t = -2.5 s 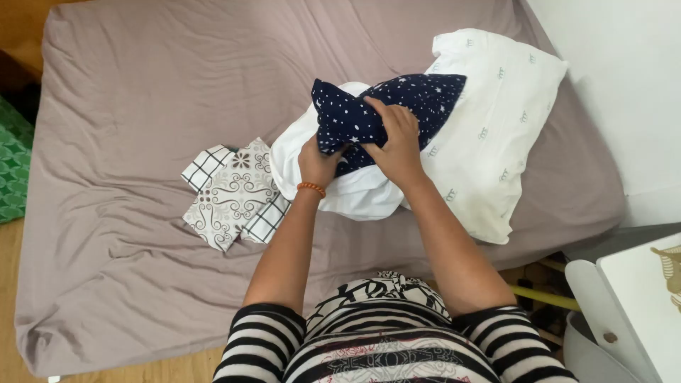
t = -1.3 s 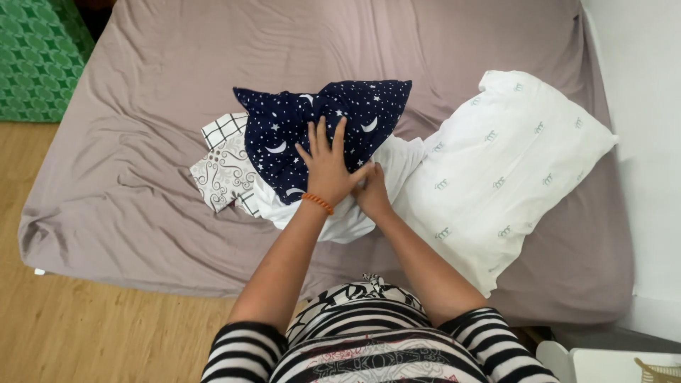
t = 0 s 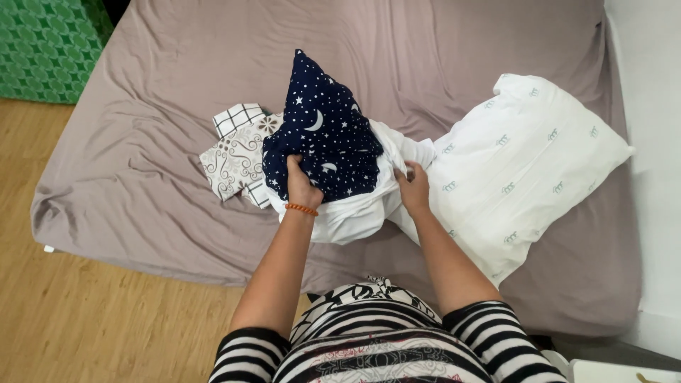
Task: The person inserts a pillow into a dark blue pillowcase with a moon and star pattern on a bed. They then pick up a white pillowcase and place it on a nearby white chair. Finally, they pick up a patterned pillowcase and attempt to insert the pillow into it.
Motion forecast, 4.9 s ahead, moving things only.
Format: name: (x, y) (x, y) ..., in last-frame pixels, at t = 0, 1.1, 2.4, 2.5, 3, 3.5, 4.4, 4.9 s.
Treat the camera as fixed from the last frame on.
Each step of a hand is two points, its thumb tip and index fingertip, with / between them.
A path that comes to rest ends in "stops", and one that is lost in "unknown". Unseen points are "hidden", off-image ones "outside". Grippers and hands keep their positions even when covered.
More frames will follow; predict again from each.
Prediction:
navy moon-and-star pillow: (323, 144) (345, 101) (437, 80) (466, 114) (431, 171) (435, 197) (444, 195) (452, 133)
plain white pillowcase: (353, 213) (348, 198) (307, 98) (324, 104) (331, 158) (337, 164) (350, 157) (356, 133)
left hand: (298, 152)/(312, 144) (374, 122)/(365, 108) (365, 106)/(377, 72) (394, 115)/(406, 89) (385, 178)/(370, 161) (365, 181)/(363, 183) (318, 158)/(325, 168) (373, 190)/(371, 185)
right hand: (395, 170)/(403, 163) (337, 172)/(363, 127) (424, 145)/(413, 154) (428, 164)/(420, 162) (415, 202)/(413, 212) (403, 212)/(419, 180) (482, 173)/(486, 165) (419, 180)/(426, 149)

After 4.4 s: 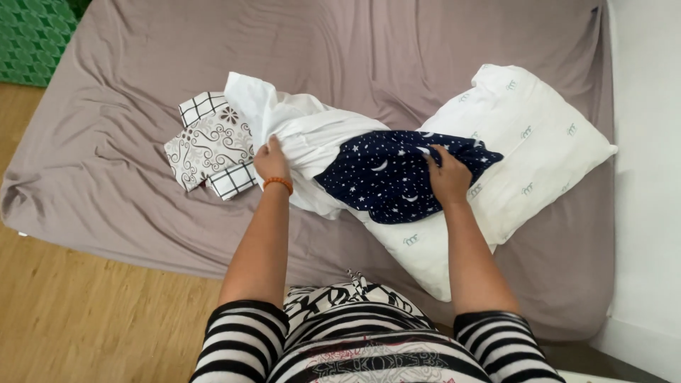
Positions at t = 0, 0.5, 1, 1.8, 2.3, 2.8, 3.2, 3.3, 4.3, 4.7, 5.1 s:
navy moon-and-star pillow: (392, 176) (400, 114) (397, 118) (402, 105) (414, 118) (407, 156) (402, 149) (401, 148) (380, 190) (384, 187) (383, 185)
plain white pillowcase: (303, 138) (310, 115) (305, 109) (306, 94) (327, 110) (318, 122) (317, 119) (317, 117) (320, 117) (319, 119) (307, 121)
left hand: (270, 139)/(279, 149) (328, 171)/(326, 166) (337, 155)/(342, 153) (327, 122)/(331, 125) (299, 107)/(305, 113) (314, 157)/(298, 149) (313, 147)/(302, 128) (319, 138)/(308, 117) (349, 133)/(342, 136) (367, 139)/(359, 114) (345, 118)/(338, 126)
right hand: (427, 154)/(432, 146) (370, 161)/(374, 130) (374, 151)/(383, 122) (383, 122)/(372, 116) (439, 112)/(430, 98) (432, 192)/(425, 173) (414, 164)/(419, 154) (406, 156)/(417, 151) (371, 190)/(376, 157) (366, 196)/(368, 163) (368, 175)/(371, 121)

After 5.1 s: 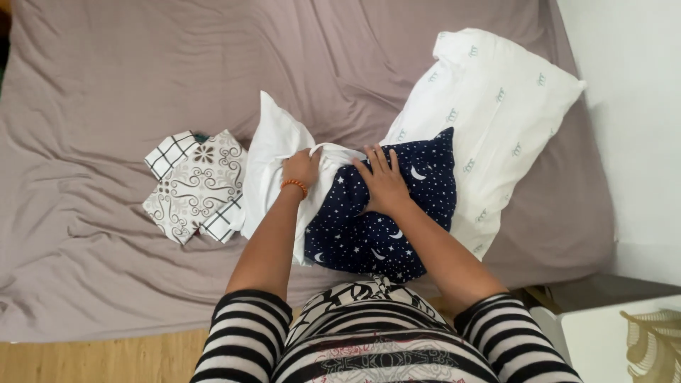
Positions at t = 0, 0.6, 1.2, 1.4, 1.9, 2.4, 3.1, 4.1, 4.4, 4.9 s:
navy moon-and-star pillow: (381, 216) (401, 131) (406, 173) (406, 172) (394, 177) (400, 174) (400, 204) (412, 198) (413, 187) (401, 169)
plain white pillowcase: (279, 165) (265, 101) (303, 168) (301, 169) (296, 176) (303, 175) (298, 182) (300, 186) (297, 188) (296, 177)
left hand: (318, 150)/(312, 158) (259, 125)/(275, 141) (340, 201)/(330, 187) (353, 185)/(343, 180) (241, 194)/(247, 202) (312, 155)/(307, 141) (343, 192)/(313, 157) (243, 139)/(240, 149) (223, 140)/(234, 147) (316, 195)/(280, 194)
right hand: (362, 208)/(349, 155) (384, 136)/(355, 101) (395, 202)/(383, 165) (392, 203)/(376, 169) (403, 208)/(373, 181) (377, 168)/(380, 162) (369, 198)/(382, 152) (402, 185)/(403, 166) (414, 154)/(412, 143) (369, 192)/(369, 167)

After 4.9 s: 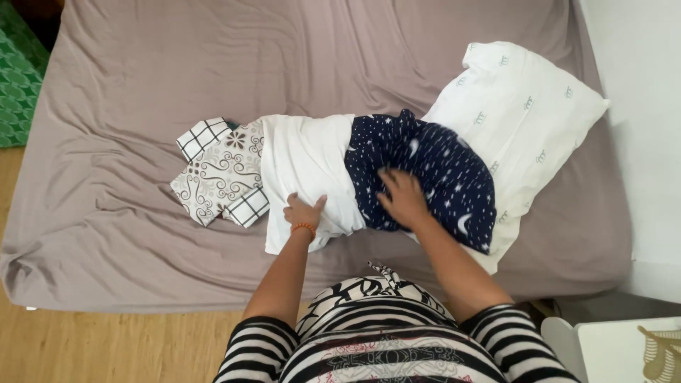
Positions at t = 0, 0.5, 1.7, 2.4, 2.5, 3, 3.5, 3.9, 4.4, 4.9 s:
navy moon-and-star pillow: (415, 176) (418, 179) (420, 176) (423, 192) (424, 179) (421, 182) (419, 179) (422, 178) (427, 182) (423, 185)
plain white pillowcase: (309, 176) (314, 178) (303, 179) (317, 176) (316, 159) (317, 162) (307, 156) (313, 165) (306, 163) (304, 169)
left hand: (327, 195)/(292, 191) (329, 215)/(303, 224) (237, 186)/(243, 193) (299, 167)/(291, 165) (312, 177)/(301, 164) (317, 200)/(309, 193) (270, 183)/(271, 193) (303, 212)/(280, 201) (310, 224)/(302, 222) (289, 206)/(291, 204)
right hand: (381, 196)/(382, 171) (387, 230)/(388, 180) (429, 166)/(429, 148) (386, 165)/(394, 146) (374, 179)/(384, 157) (349, 216)/(368, 178) (390, 184)/(383, 176) (416, 155)/(412, 149) (399, 149)/(397, 141) (366, 215)/(349, 183)

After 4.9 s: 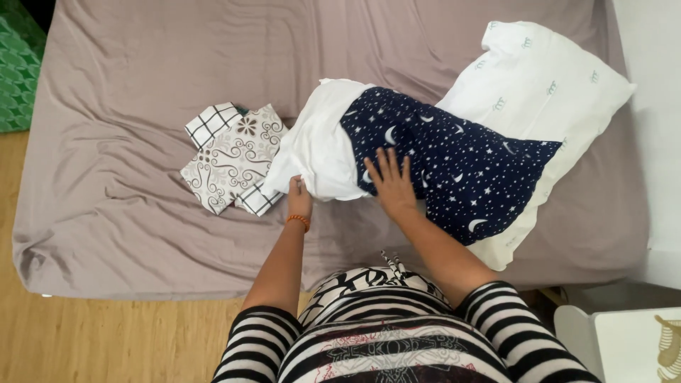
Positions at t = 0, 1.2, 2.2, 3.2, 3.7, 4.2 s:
navy moon-and-star pillow: (442, 160) (420, 156) (410, 171) (433, 181) (451, 185) (435, 187)
plain white pillowcase: (319, 144) (296, 154) (286, 162) (299, 161) (306, 184) (318, 176)
left hand: (304, 180)/(306, 178) (223, 167)/(231, 173) (326, 199)/(313, 177) (347, 166)/(341, 150) (348, 185)/(349, 180) (332, 150)/(307, 138)
right hand: (382, 190)/(366, 157) (417, 162)/(408, 157) (369, 159)/(375, 125) (392, 207)/(393, 195) (384, 186)/(378, 152) (377, 204)/(382, 161)

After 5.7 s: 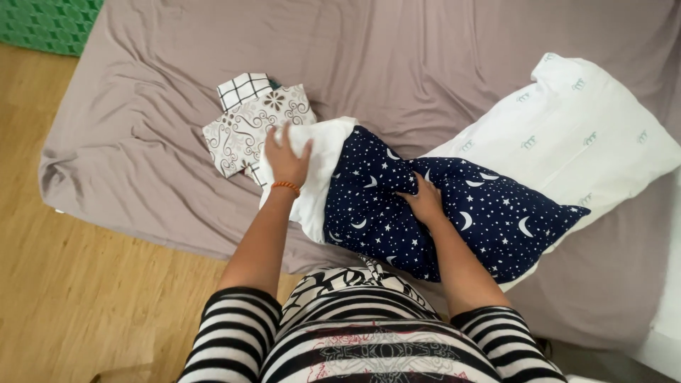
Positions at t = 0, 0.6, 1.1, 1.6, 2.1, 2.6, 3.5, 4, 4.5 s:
navy moon-and-star pillow: (436, 211) (459, 210) (463, 201) (468, 204) (458, 200) (489, 183) stops
plain white pillowcase: (309, 176) (316, 174) (314, 169) (315, 179) (280, 172) (320, 202) (339, 242) (357, 269) (326, 315)
left hand: (313, 144)/(287, 123) (376, 145)/(372, 144) (363, 158)/(358, 158) (274, 154)/(277, 161) (225, 135)/(243, 132) (349, 181)/(343, 171) (264, 254)/(267, 240) (301, 274)/(285, 282) (269, 310)/(271, 285)
right hand: (397, 192)/(409, 170) (375, 185)/(391, 136) (371, 192)/(374, 150) (389, 182)/(407, 149) (417, 149)/(447, 122) (334, 198)/(325, 175) (371, 190)/(367, 186) (345, 218)/(327, 211) (323, 322)/(294, 296)

